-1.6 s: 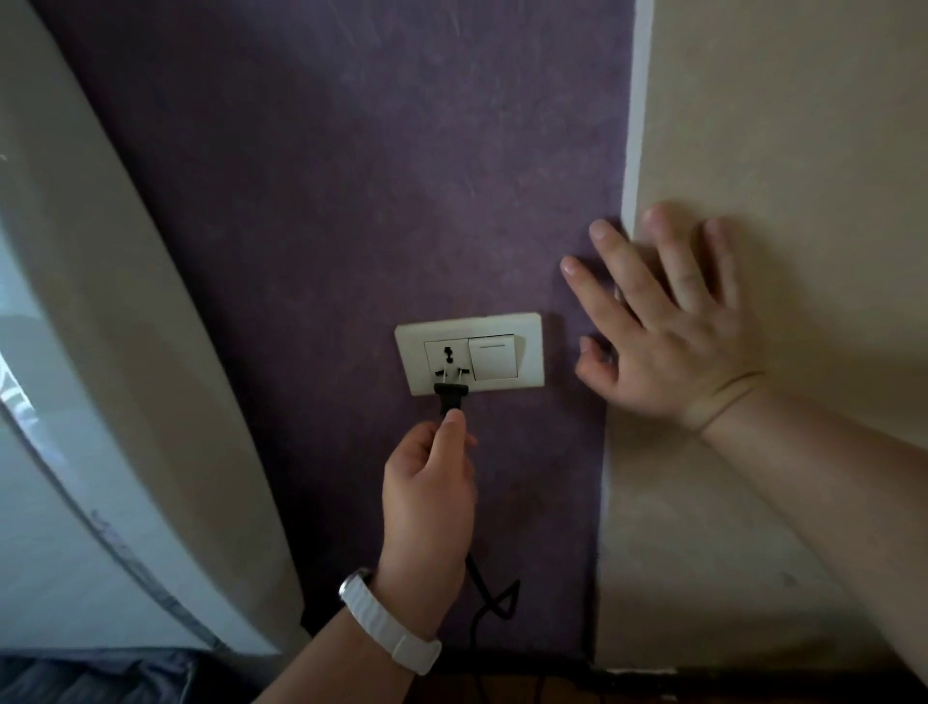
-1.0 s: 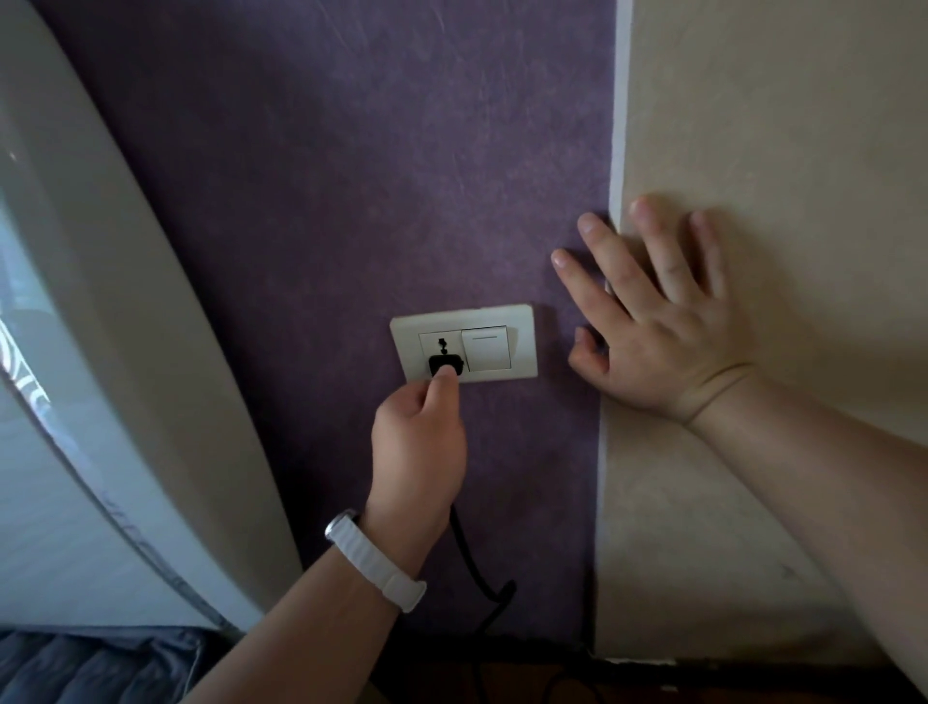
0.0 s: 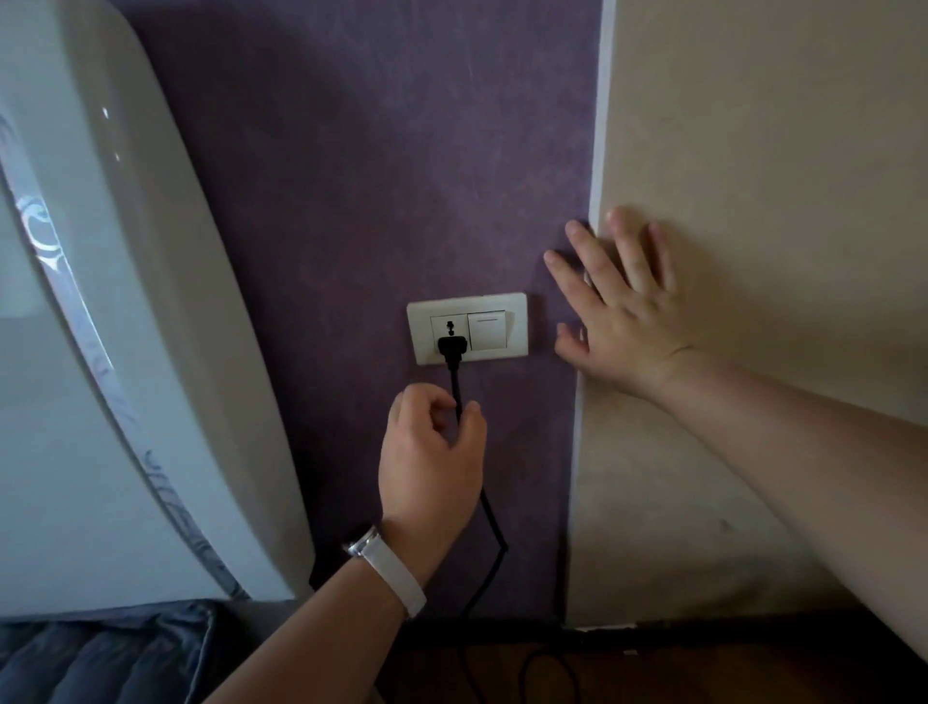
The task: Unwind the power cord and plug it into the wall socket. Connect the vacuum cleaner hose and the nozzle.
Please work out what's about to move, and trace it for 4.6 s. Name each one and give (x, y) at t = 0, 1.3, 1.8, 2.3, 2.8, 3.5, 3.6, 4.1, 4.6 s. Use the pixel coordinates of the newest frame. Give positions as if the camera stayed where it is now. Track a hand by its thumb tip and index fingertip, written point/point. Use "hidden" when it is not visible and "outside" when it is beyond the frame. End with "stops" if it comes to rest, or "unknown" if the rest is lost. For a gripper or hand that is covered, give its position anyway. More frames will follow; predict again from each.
black power cord with plug: (452, 350) (496, 648) (469, 639) (485, 630) (485, 630) hidden hidden hidden hidden
left hand: (473, 401)/(458, 411) outside outside outside outside outside outside outside outside
right hand: (569, 314)/(558, 246) outside outside outside outside outside outside outside outside

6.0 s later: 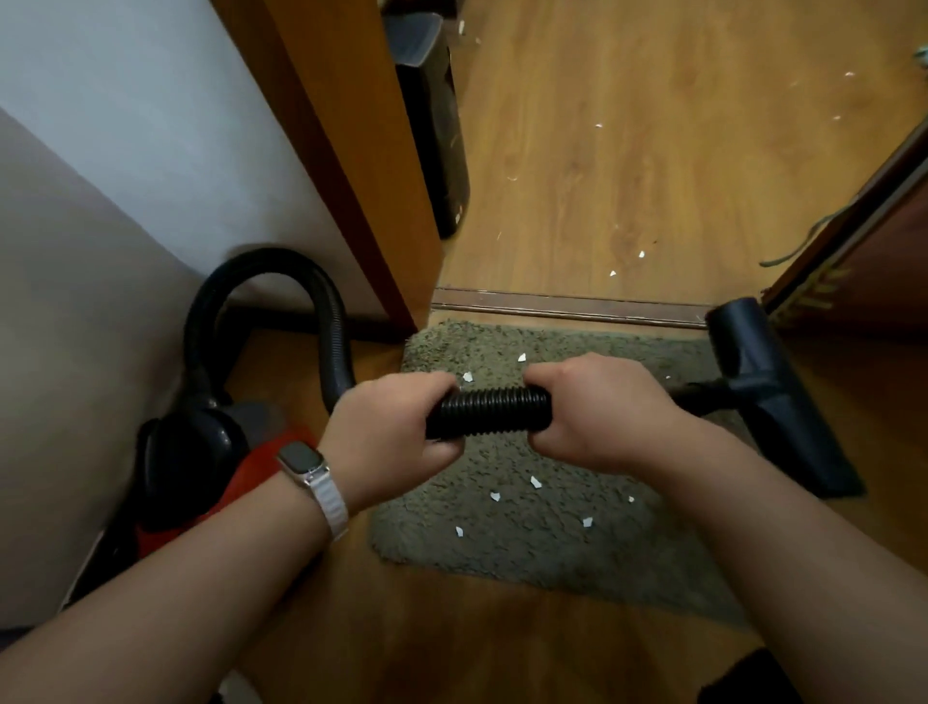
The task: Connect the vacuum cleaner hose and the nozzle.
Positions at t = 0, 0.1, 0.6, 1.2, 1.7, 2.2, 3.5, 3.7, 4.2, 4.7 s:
black ribbed vacuum hose: (442, 415) (464, 416) (430, 489) (375, 430) (398, 450) (401, 457) (522, 502) (513, 534) (493, 544) (480, 537)
black vacuum floor nozzle: (780, 395) (789, 430) (777, 360) (507, 268) (526, 246) (528, 136) (464, 290) (498, 305) (495, 303) (466, 286)
left hand: (464, 433)/(454, 409) (484, 435)/(470, 410) (542, 453)/(521, 437) (512, 464)/(495, 446) (507, 525)/(518, 479) (530, 559)/(496, 515) (479, 327)/(463, 322) (501, 342)/(492, 334) (494, 356)/(474, 331) (432, 379)/(413, 321)
right hand: (530, 423)/(530, 407) (535, 419)/(538, 402) (572, 412)/(560, 365) (544, 317)/(537, 336) (566, 389)/(575, 368) (625, 360)/(658, 325) (625, 418)/(648, 370) (601, 428)/(632, 417) (596, 431)/(613, 418) (571, 405)/(580, 385)

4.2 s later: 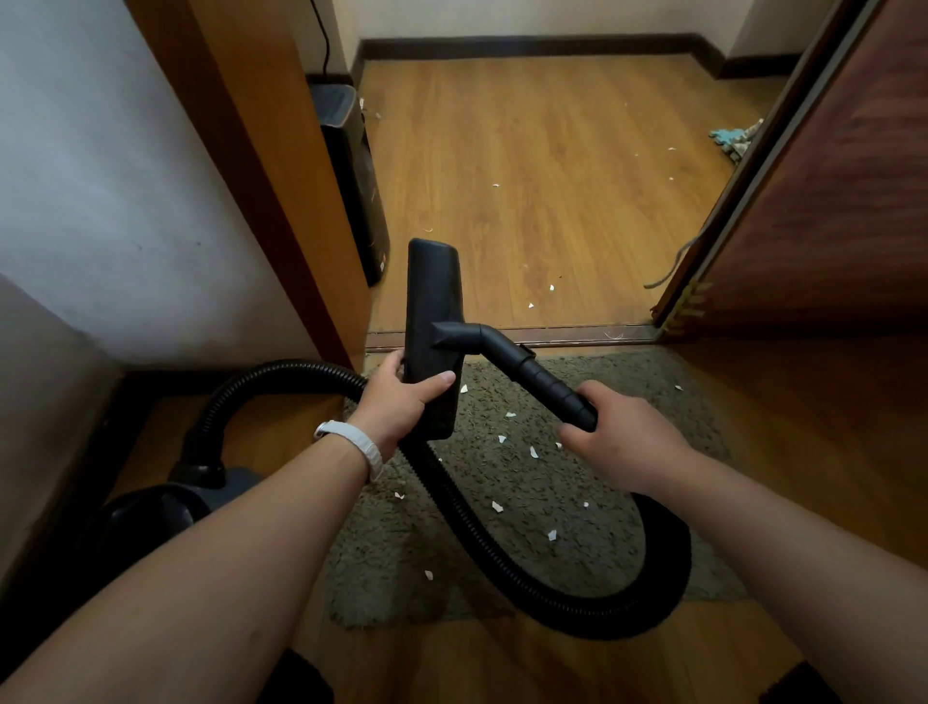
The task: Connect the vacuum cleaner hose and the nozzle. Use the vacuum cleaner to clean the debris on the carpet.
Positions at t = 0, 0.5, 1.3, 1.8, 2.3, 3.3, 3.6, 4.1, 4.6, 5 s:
black ribbed vacuum hose: (486, 552) (475, 544) (374, 638) (357, 647) (402, 632) (499, 563) (474, 502) (485, 458) (435, 523) (413, 520)
black vacuum floor nozzle: (434, 337) (393, 327) (136, 463) (141, 468) (211, 440) (466, 320) (495, 325) (492, 335) (446, 397) (412, 399)
left hand: (453, 374)/(429, 354) (400, 400)/(370, 350) outside/(75, 558) outside/(75, 554) (102, 667)/(50, 551) (435, 499)/(449, 477) (393, 481)/(389, 454) (426, 501)/(427, 473) (391, 552)/(389, 535) (370, 540)/(362, 527)
right hand: (559, 426)/(571, 412) (536, 403)/(541, 384) (329, 469)/(333, 443) (316, 474)/(323, 455) (372, 459)/(380, 437) (586, 405)/(590, 391) (621, 411)/(627, 402) (615, 403)/(625, 396) (547, 424)/(554, 415) (509, 419)/(517, 413)

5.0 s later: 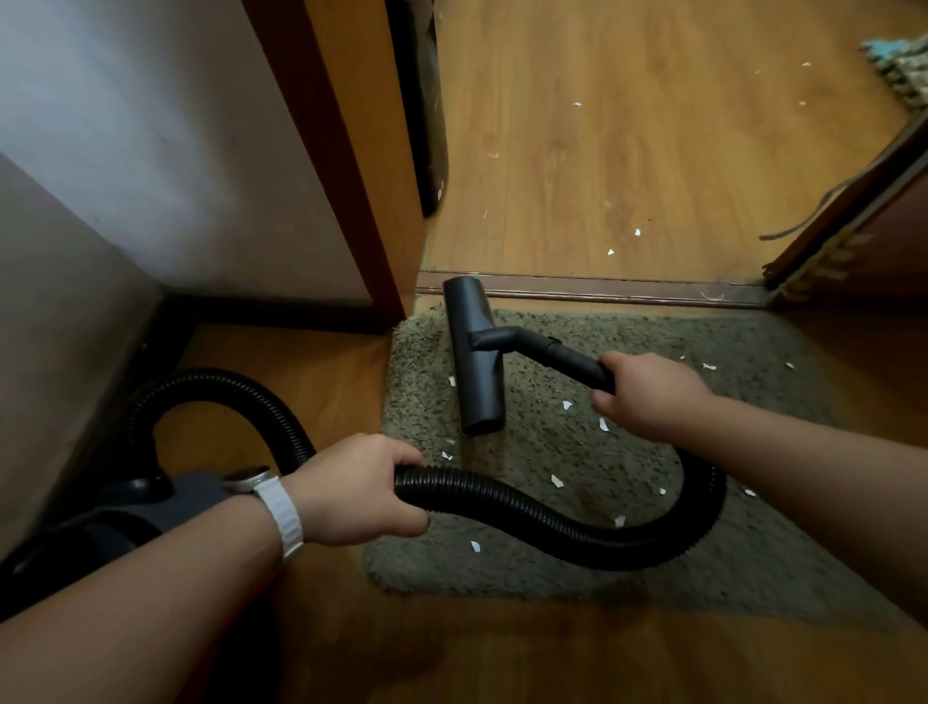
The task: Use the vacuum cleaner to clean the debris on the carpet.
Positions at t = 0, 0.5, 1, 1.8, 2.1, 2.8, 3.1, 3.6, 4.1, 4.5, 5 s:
black ribbed vacuum hose: (471, 496) (457, 496) (452, 515) (461, 509) (451, 516) (463, 497) (473, 501) (479, 509) (472, 501) (454, 529) (463, 539)
black vacuum floor nozzle: (474, 353) (478, 357) (453, 400) (491, 375) (455, 402) (469, 368) (483, 411) (492, 419) (477, 417) (457, 459) (468, 462)
left hand: (423, 520)/(413, 501) (428, 526)/(404, 507) (417, 538)/(393, 512) (430, 531)/(410, 507) (422, 535)/(398, 509) (447, 517)/(420, 490) (456, 521)/(428, 495) (471, 536)/(436, 507) (475, 532)/(452, 486) (457, 561)/(448, 510) (465, 566)/(450, 526)
right hand: (591, 388)/(602, 381) (579, 384)/(589, 378) (563, 415)/(570, 406) (591, 399)/(605, 393) (559, 414)/(565, 400) (606, 418)/(613, 397) (617, 450)/(619, 424) (639, 431)/(630, 413) (613, 428)/(608, 408) (582, 451)/(572, 427) (602, 454)/(591, 431)

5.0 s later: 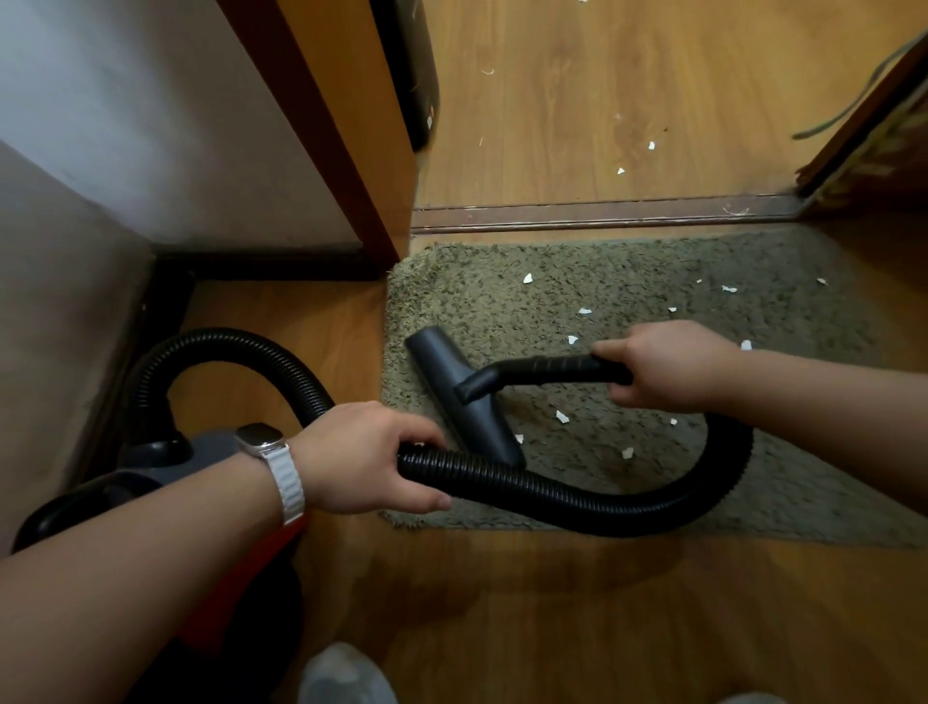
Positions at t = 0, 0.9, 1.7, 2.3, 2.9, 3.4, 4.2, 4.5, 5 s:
black ribbed vacuum hose: (457, 473) (498, 511) (500, 509) (514, 500) (521, 486) (520, 484) (523, 475) (521, 474) (526, 452)
black vacuum floor nozzle: (464, 399) (498, 432) (512, 421) (540, 393) (560, 398) (555, 416) (578, 355) (575, 351) (610, 306)
left hand: (453, 496)/(440, 460) (492, 533)/(479, 495) (501, 535)/(483, 499) (514, 524)/(496, 490) (530, 518)/(497, 481) (533, 515)/(500, 479) (540, 507)/(505, 475) (542, 506)/(507, 474) (568, 487)/(521, 458)
right hand: (602, 383)/(591, 361) (640, 416)/(622, 386) (672, 410)/(657, 387) (692, 405)/(724, 399) (715, 408)/(748, 402) (712, 421)/(739, 416) (723, 372)/(750, 369) (723, 378)/(750, 374) (748, 354)/(779, 359)

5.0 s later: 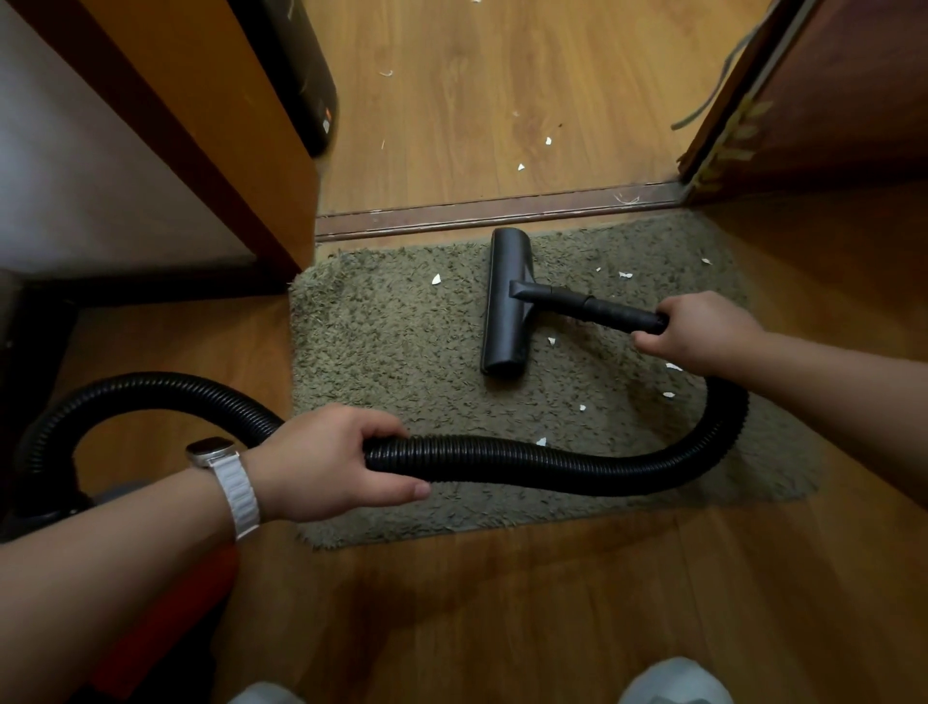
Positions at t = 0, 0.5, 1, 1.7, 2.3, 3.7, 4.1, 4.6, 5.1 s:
black ribbed vacuum hose: (420, 457) (402, 453) (377, 426) (382, 434) (377, 442) (440, 437) (448, 438) (480, 508) (482, 453)
black vacuum floor nozzle: (508, 300) (480, 285) (421, 298) (447, 278) (437, 292) (526, 329) (526, 336) (524, 401) (531, 382)
left hand: (430, 492)/(406, 466) (411, 485)/(386, 464) (380, 457)/(360, 442) (379, 461)/(361, 446) (379, 467)/(364, 452) (467, 467)/(442, 445) (472, 469)/(447, 445) (511, 544)/(485, 507) (510, 493)/(486, 461)
right hand: (635, 336)/(662, 338) (603, 319)/(630, 320) (540, 303)/(565, 298) (574, 296)/(583, 283) (563, 299)/(571, 289) (669, 339)/(673, 326) (671, 348)/(679, 337) (676, 394)/(671, 378) (694, 390)/(699, 376)

